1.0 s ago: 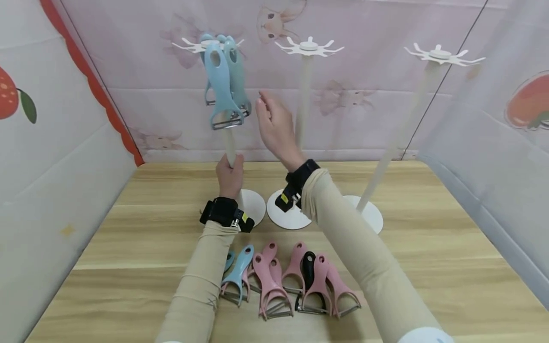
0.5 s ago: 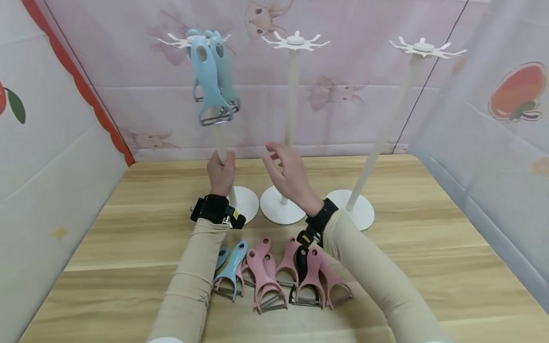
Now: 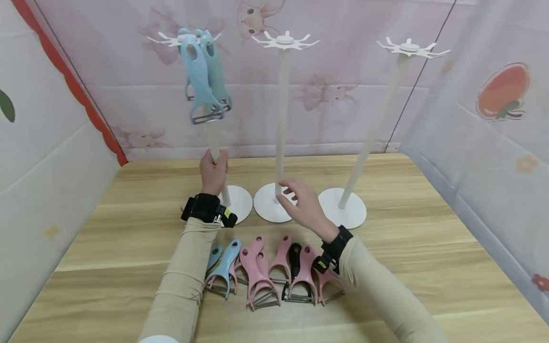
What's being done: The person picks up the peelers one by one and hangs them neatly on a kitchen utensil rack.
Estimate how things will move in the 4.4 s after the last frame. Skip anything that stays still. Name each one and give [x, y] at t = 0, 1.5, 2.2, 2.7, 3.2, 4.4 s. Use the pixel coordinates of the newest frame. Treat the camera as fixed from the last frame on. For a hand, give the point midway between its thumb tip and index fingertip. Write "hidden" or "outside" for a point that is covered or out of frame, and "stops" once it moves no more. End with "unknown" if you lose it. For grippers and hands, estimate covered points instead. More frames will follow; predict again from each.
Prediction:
teal-blue peeler: [213, 259] [213, 259] [205, 268] [207, 269] [201, 260] [282, 96]
left hand: [222, 155] [204, 217] [208, 265] [210, 265] [207, 254] [278, 108]
right hand: [275, 189] [266, 159] stops

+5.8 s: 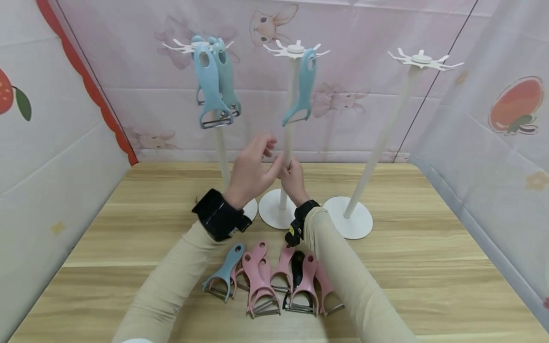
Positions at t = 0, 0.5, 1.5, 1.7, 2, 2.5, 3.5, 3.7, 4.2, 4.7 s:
light blue peeler: [226, 271] [226, 271] [231, 265] [232, 265] [236, 259] [246, 248] [278, 153] [284, 134] [293, 104] [292, 86]
left hand: [274, 150] [256, 202] [237, 255] [238, 251] [244, 245] [254, 237] [277, 143] [282, 131] [291, 109] [291, 89]

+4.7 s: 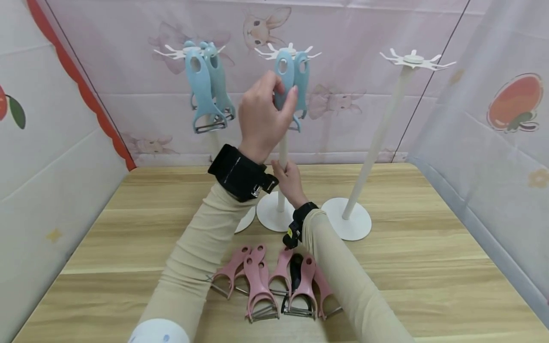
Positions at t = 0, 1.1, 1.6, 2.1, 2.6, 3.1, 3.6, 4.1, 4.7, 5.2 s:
pink peeler: [231, 270] [231, 270] [231, 270] [232, 271] [233, 269] [236, 258] [246, 210] [241, 148] [261, 85] [270, 85]
left hand: [283, 92] [268, 162] [255, 218] [240, 257] [232, 270] [237, 251] [249, 204] [238, 147] [258, 85] [268, 86]

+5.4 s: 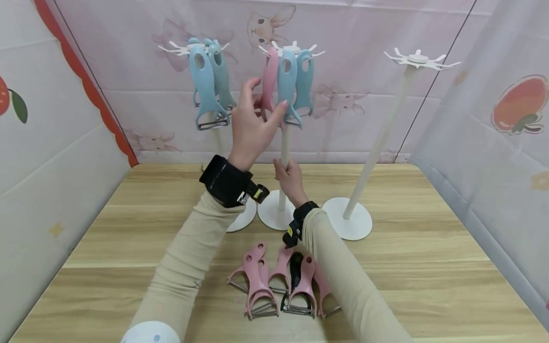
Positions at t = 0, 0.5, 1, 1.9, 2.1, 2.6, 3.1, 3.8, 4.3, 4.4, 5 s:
pink peeler: [255, 285] [255, 285] [255, 285] [255, 285] [255, 285] [248, 292] [254, 229] [251, 112] [257, 81] [259, 79] [267, 81]
left hand: [270, 93] [262, 127] [260, 179] [251, 266] [254, 270] [251, 271] [258, 211] [246, 93] [252, 63] [254, 61] [260, 80]

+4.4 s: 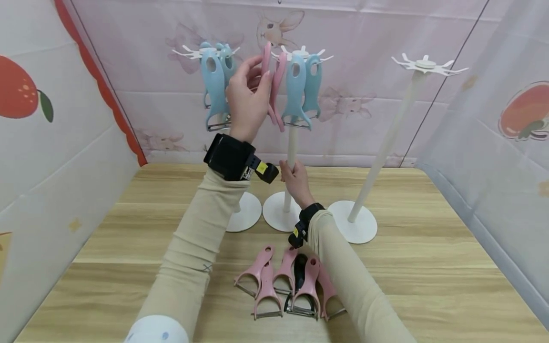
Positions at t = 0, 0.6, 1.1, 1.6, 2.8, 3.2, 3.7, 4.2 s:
pink peeler: [256, 269] [256, 269] [256, 269] [256, 269] [263, 263] [261, 260] [260, 199] [259, 126]
left hand: [263, 65] [269, 83] [265, 124] [260, 170] [255, 266] [256, 261] [259, 196] [253, 123]

